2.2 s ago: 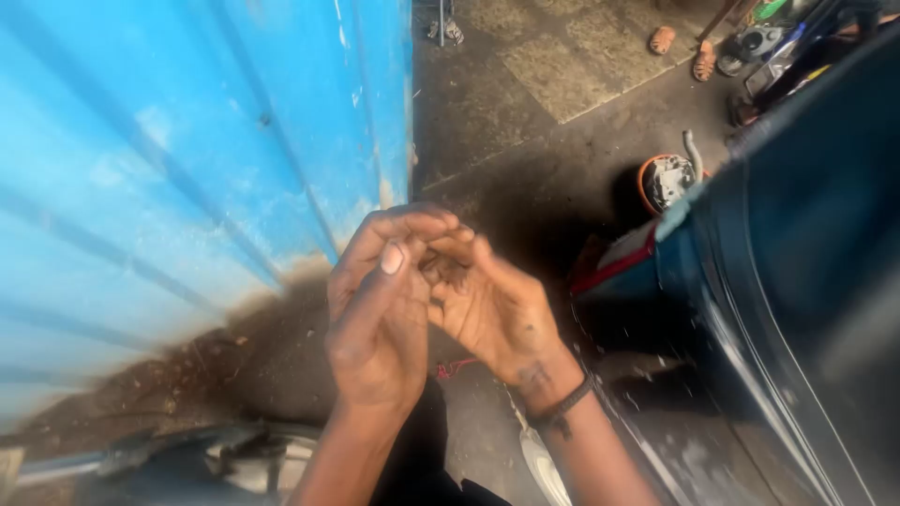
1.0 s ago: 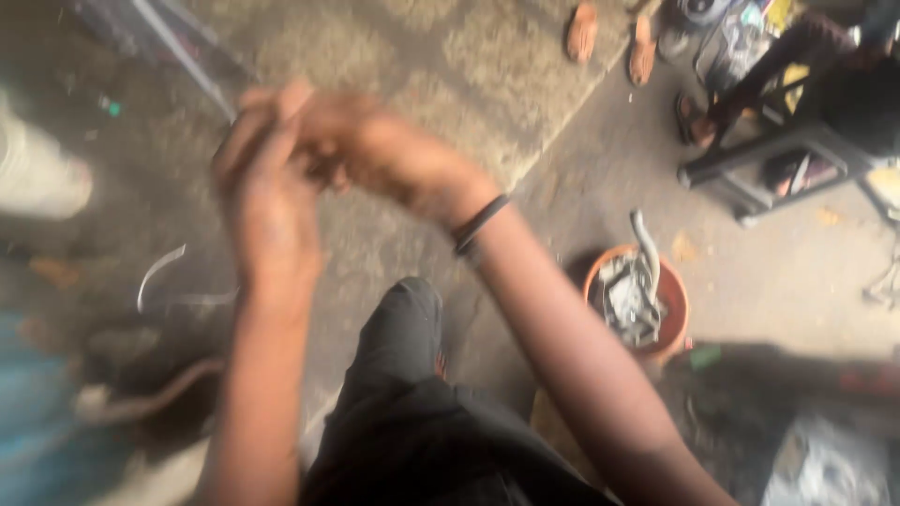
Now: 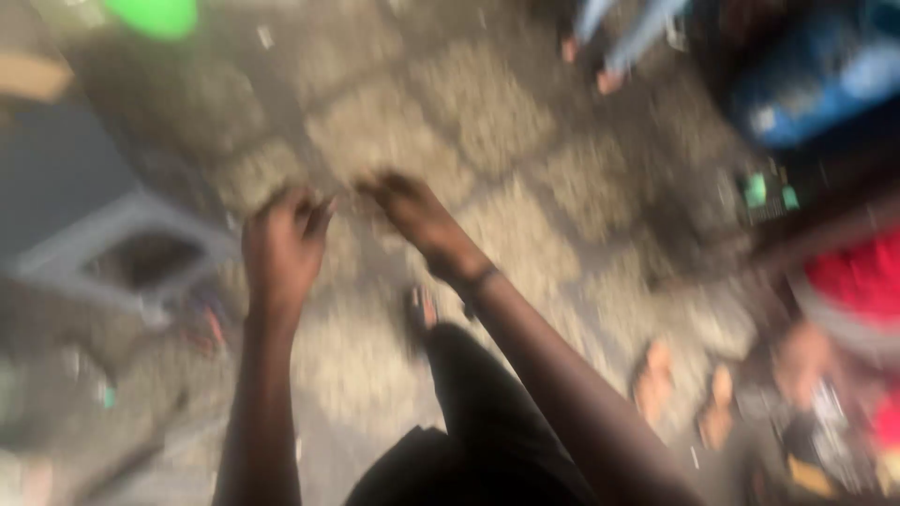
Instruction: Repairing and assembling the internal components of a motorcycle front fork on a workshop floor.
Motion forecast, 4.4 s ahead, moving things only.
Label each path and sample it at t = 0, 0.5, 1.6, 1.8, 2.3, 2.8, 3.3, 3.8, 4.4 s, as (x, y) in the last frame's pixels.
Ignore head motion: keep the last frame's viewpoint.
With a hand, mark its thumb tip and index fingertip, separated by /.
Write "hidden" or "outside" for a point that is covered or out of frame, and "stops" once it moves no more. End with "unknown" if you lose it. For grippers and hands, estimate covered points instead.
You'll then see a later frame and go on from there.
left hand: (325, 199)/(314, 189) (283, 69)/(278, 77) outside outside outside outside outside outside outside
right hand: (392, 204)/(366, 181) outside outside outside outside outside outside outside outside

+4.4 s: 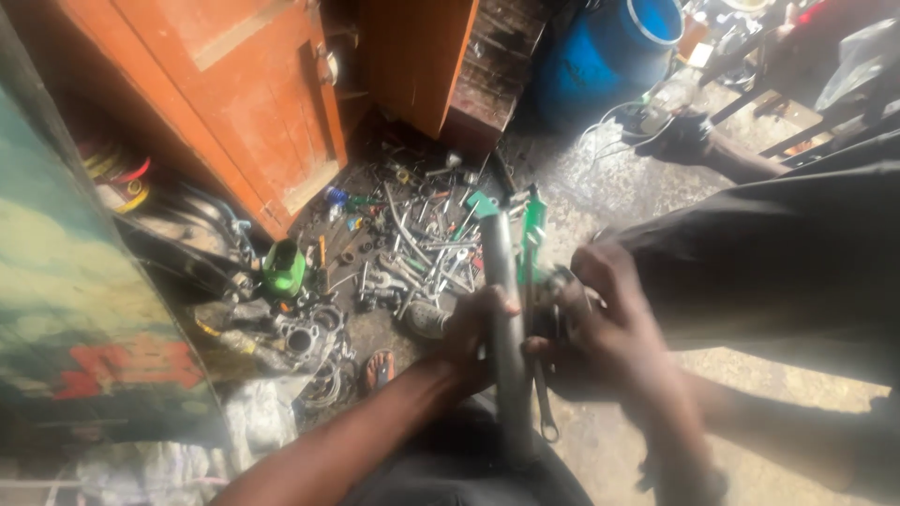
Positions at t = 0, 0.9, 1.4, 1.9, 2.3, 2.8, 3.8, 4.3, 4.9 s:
silver metal tube bunched with spanners: (508, 335) (441, 263) (402, 285) (391, 284) (397, 263) (328, 245) (330, 283) (391, 256) (393, 285)
green-handled screwdriver with yellow shaft: (530, 260) (431, 195) (395, 223) (368, 221) (406, 167) (467, 256) (500, 306) stops
left hand: (511, 304)/(538, 286) (440, 235)/(440, 232) (394, 257)/(410, 247) (373, 246)/(383, 247) (391, 228)/(409, 232) (305, 218)/(328, 218) (318, 261)/(339, 248) (387, 244)/(398, 243) (395, 282)/(400, 274)
right hand: (551, 312)/(561, 270) (631, 200)/(594, 193) (485, 274)/(475, 269) (467, 326)/(451, 320) (452, 349)/(448, 341) (396, 340)/(400, 343) (492, 307)/(497, 312) (422, 297)/(408, 310) (446, 273)/(460, 254)

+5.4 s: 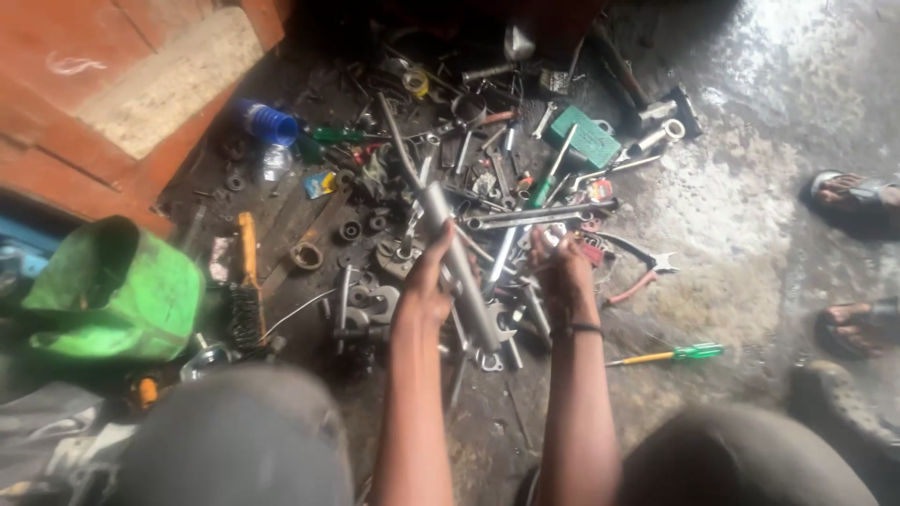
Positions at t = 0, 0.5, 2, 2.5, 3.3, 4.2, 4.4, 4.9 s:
silver metal tube bunched with spanners: (460, 267) (432, 269) (435, 287) (457, 265) (431, 297) (343, 361) (346, 368) (354, 363)
steel locking pliers: (425, 268) (425, 268) (425, 268) (425, 268) (425, 268) (425, 268) (410, 281) (382, 300)
left hand: (452, 225)/(463, 240) (404, 224)/(448, 231) (406, 282)/(441, 214) (413, 250)/(449, 227) (441, 266)/(429, 270) (358, 329)/(342, 318) (359, 336)/(346, 325) (368, 333)/(360, 327)
right hand: (558, 237)/(548, 224) (587, 239)/(589, 230) (500, 281)/(483, 277) (507, 294)/(486, 279) (478, 307)/(472, 323) (451, 283)/(462, 269) (439, 305)/(444, 295) (440, 317)/(439, 307)

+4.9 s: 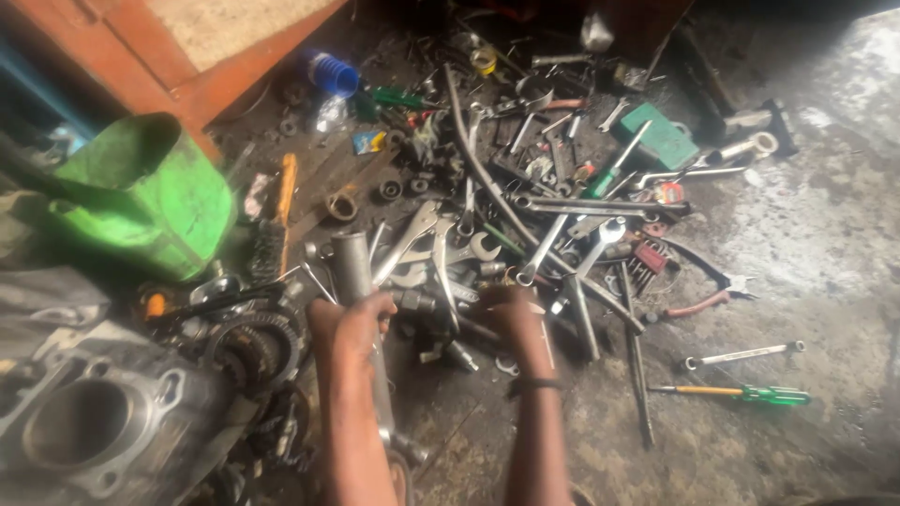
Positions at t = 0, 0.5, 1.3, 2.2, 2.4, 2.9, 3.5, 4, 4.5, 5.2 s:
silver metal tube bunched with spanners: (366, 335) (365, 323) (396, 320) (461, 312) (450, 297) (461, 321) (451, 316) (451, 314) (430, 294) (506, 301)
large open-ended spanner: (471, 295) (491, 286) (493, 265) stops
left hand: (388, 302)/(380, 296) (387, 291)/(378, 282) (419, 288)/(400, 278) (479, 277)/(469, 271) (473, 280)/(456, 278) (484, 288)/(466, 281) (466, 281)/(450, 270) (461, 272)/(440, 268) (441, 265)/(440, 270) (523, 275)/(519, 271)
right hand: (474, 312)/(475, 301) (492, 313)/(485, 298) (529, 318)/(529, 293) (494, 296)/(502, 310) (499, 302)/(499, 308) (509, 303)/(506, 315) (478, 308)/(483, 314) (481, 289)/(482, 304) (512, 250)/(505, 248) (545, 278)/(532, 259)

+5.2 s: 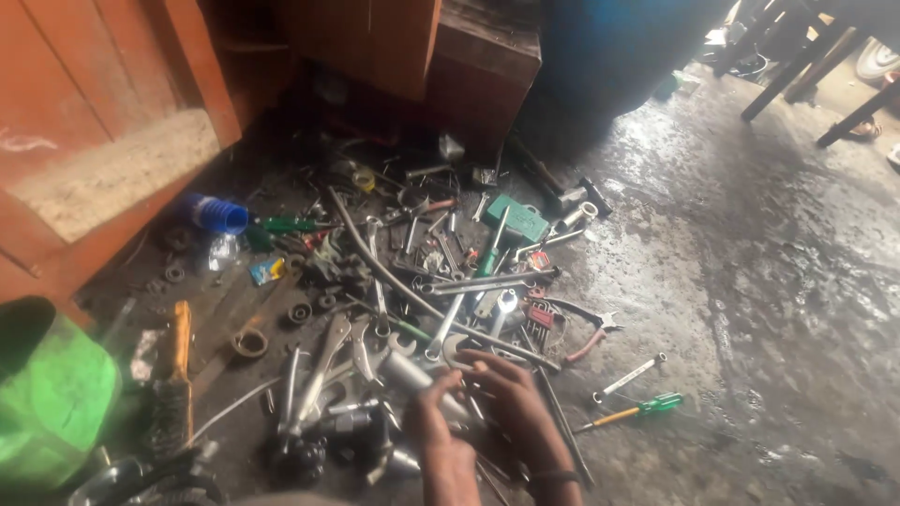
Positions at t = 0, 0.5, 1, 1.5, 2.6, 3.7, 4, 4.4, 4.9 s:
silver metal tube bunched with spanners: (443, 401) (391, 421) (376, 410) (424, 406) (367, 465) (375, 418) (416, 403) (430, 278) (375, 78)
long dark ring spanner: (488, 284) (506, 275) (514, 280) (509, 333) (495, 330) (576, 378) (576, 378) hidden hidden
left hand: (453, 373)/(447, 368) (388, 371)/(379, 375) (323, 393)/(344, 343) (368, 398)/(384, 345) (299, 471)/(321, 443) (338, 388)/(356, 350) (363, 381)/(390, 318) (399, 261)/(390, 235) (423, 82)/(377, 56)
right hand: (472, 370)/(456, 356) (432, 293)/(455, 269) (427, 298)/(456, 284) (443, 346)/(464, 332) (510, 365)/(525, 345) (452, 312)/(453, 317) (467, 315)/(475, 326) (451, 242)/(451, 256) (467, 218)/(467, 219)

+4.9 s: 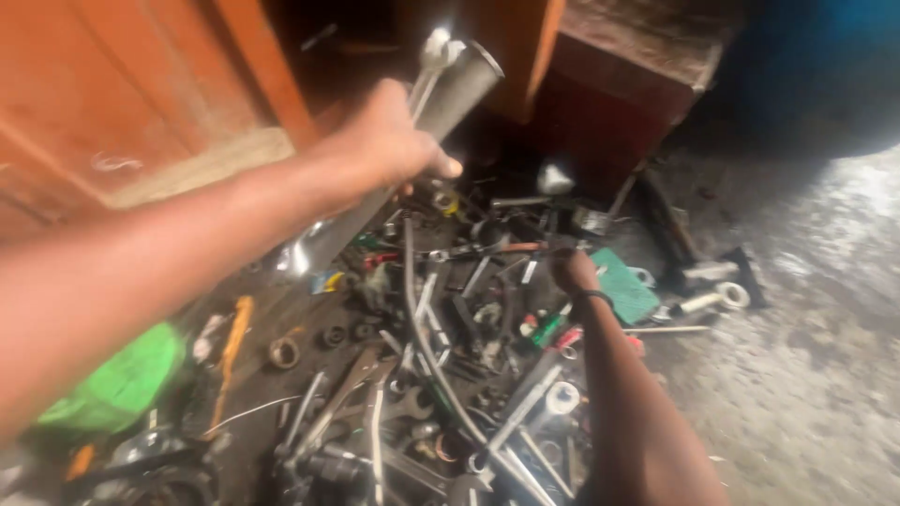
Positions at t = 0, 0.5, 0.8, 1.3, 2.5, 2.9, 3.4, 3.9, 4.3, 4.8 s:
silver metal tube bunched with spanners: (398, 155) (333, 225) (333, 237) (353, 250) (253, 285) (264, 292) (318, 261) (360, 258) (365, 238) (374, 265)
long curved grey hose: (429, 365) (429, 365) (429, 365) (429, 365) (498, 356) (499, 382) (499, 382) (466, 390) (411, 420) (411, 420)
dirty dark rag: (387, 283) (387, 283) hidden hidden (490, 311) (571, 306) (545, 295) (558, 292) (558, 292) (550, 280)
left hand: (452, 166)/(413, 124) (386, 223)/(360, 199) (374, 237)/(355, 213) (386, 261)/(384, 237) (283, 306)/(274, 287) (287, 313)/(285, 299) (342, 288)/(332, 274) (381, 275)/(375, 267) (368, 267)/(374, 256) (386, 283)/(373, 273)
right hand: (559, 264)/(560, 264) (582, 272)/(586, 273) (570, 269)/(581, 265) (422, 269)/(405, 258) (497, 322)/(510, 310) (565, 297)/(581, 289) (507, 297)/(502, 281) (445, 360)/(461, 311) (486, 321)/(491, 303) (544, 310)/(552, 287)

